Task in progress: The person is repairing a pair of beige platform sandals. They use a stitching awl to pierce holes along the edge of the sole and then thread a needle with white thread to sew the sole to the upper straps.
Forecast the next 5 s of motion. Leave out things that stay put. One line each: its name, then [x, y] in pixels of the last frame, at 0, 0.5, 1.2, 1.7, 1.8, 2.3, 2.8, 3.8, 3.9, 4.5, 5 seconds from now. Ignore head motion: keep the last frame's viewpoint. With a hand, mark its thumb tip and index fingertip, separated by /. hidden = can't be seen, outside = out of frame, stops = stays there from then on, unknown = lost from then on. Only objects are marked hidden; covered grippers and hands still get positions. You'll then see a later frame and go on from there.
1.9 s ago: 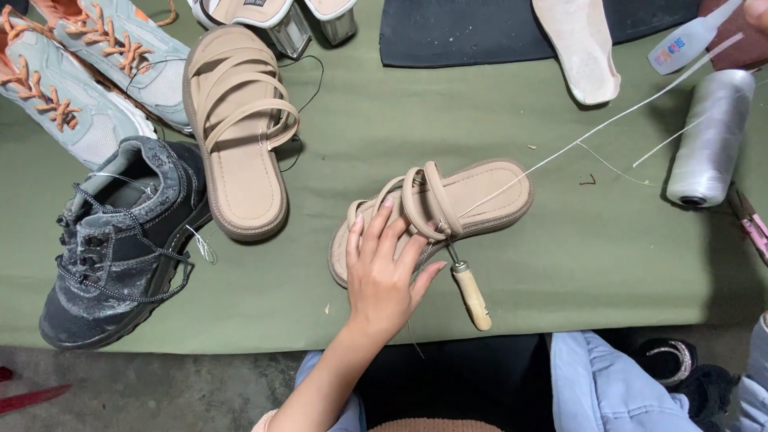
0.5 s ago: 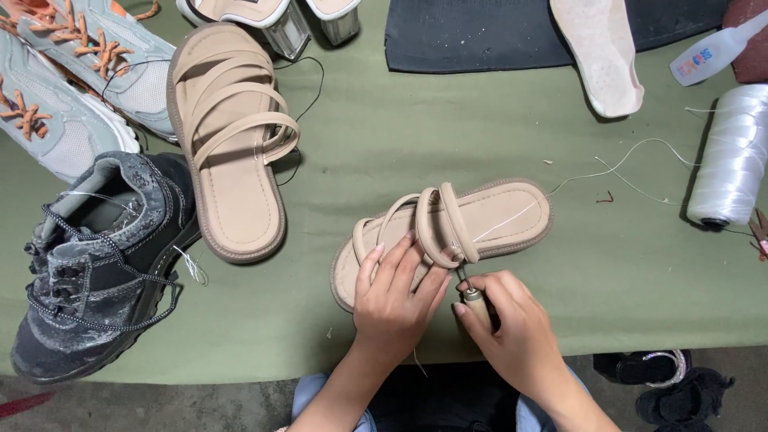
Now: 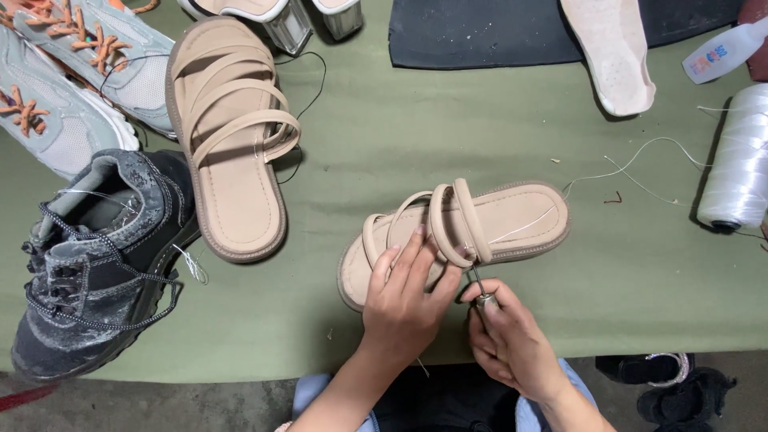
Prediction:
length of white thread: [590, 178] [590, 178] [513, 242] [508, 238] [509, 236] [520, 225] [536, 206] [556, 157] stops
left hand: [444, 270]/[456, 267] [447, 260]/[460, 259] [459, 264]/[462, 257] [457, 264]/[459, 258] [457, 265]/[456, 262] [458, 266]/[461, 257] [460, 274]/[456, 265] [462, 280]/[456, 268] [468, 281]/[450, 273] [458, 291]/[449, 301] [463, 296]/[451, 308]
right hand: [486, 302]/[466, 304] [528, 261]/[533, 237] [521, 240]/[531, 232] [522, 232]/[536, 233] [524, 229]/[537, 230] [544, 216]/[555, 222] [573, 185]/[588, 197] [736, 120]/[741, 90] [638, 181]/[638, 157] [510, 243]/[499, 217] [508, 245]/[498, 217]

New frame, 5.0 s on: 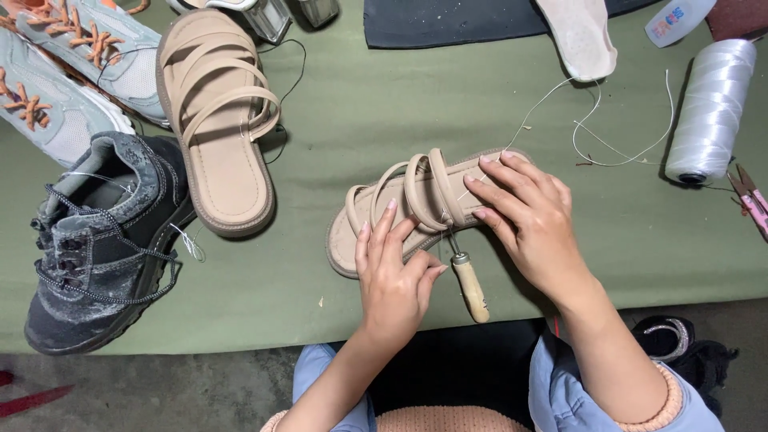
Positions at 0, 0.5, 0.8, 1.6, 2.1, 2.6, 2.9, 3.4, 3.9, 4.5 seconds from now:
beige platform sandal: [436, 205] [431, 201] [428, 202] [429, 204] [432, 206] [437, 211] [439, 211] [446, 213] stops
wooden-handled stitching awl: [468, 283] [468, 283] [462, 271] [466, 264] [470, 267] [471, 267] [466, 264] [470, 272] [476, 277] [477, 280]
left hand: [441, 260]/[430, 271] [425, 237]/[425, 213] [419, 229]/[430, 228] [420, 233]/[434, 217] [420, 230]/[422, 241] [431, 239]/[433, 229] [432, 241]/[436, 225] [436, 244]/[438, 228] [437, 246]/[435, 235] [436, 245]/[437, 235]
right hand: [480, 208]/[469, 182] [483, 263]/[473, 249] [448, 268]/[451, 259] [462, 277]/[472, 267] [468, 271]/[465, 271] [469, 270]/[456, 274] [459, 276]/[467, 263] [464, 280]/[466, 269] [475, 281]/[462, 276] [469, 284]/[472, 270]

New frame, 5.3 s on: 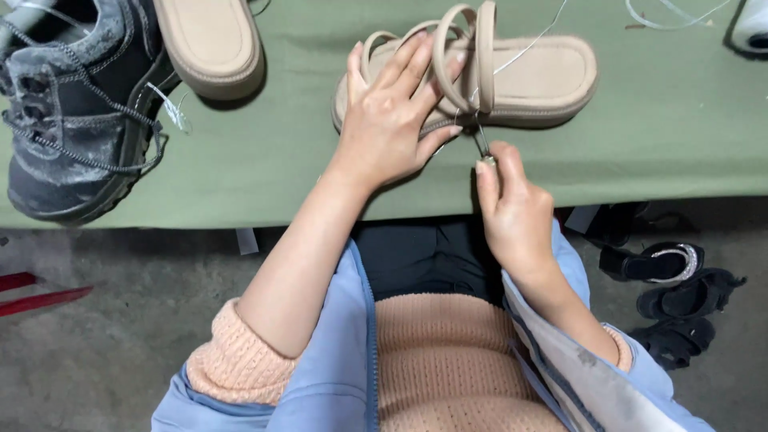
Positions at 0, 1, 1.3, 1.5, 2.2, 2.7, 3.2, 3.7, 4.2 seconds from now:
beige platform sandal: [468, 82] [468, 97] [461, 80] [467, 97] [470, 32] [470, 49] [464, 52] stops
wooden-handled stitching awl: [487, 160] [492, 171] [512, 215] [587, 227] [640, 85] [643, 103] stops
length of white thread: [534, 43] [534, 43] [498, 139] [527, 136] [527, 136] [476, 136] [480, 171] [472, 149] [451, 147]
left hand: [461, 130]/[462, 58] [462, 135]/[462, 65] [463, 126]/[448, 68] [464, 137]/[449, 79] [427, 65]/[432, 46] [443, 24]/[453, 26] [476, 22]/[452, 25] [472, 46]/[456, 37] [479, 57]/[462, 39]
right hand: [484, 168]/[490, 154] [496, 171]/[486, 172] [513, 219]/[516, 202] [586, 227]/[581, 210] [632, 93]/[654, 58] [475, 144]/[484, 151] [495, 209]/[503, 222] [512, 153]/[505, 140] [504, 248]/[492, 233]

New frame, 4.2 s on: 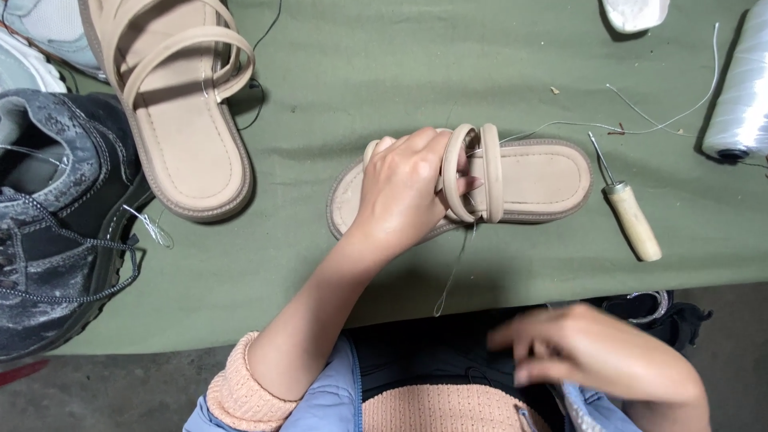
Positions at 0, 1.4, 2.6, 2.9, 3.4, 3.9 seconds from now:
beige platform sandal: [462, 186] [462, 186] [461, 189] [460, 190] [459, 192] [446, 197]
length of white thread: [454, 270] [482, 268] [497, 283] [487, 287] [473, 290] [460, 280]
left hand: [475, 177]/[456, 157] [466, 148]/[442, 155] [465, 148]/[441, 155] [468, 147]/[443, 154] [452, 147]/[439, 149] [334, 185]/[317, 213]
right hand: [512, 367]/[496, 343] [486, 348]/[494, 327] [529, 332]/[529, 333] [511, 361]/[509, 358] [463, 400]/[462, 381] [505, 366]/[504, 338]

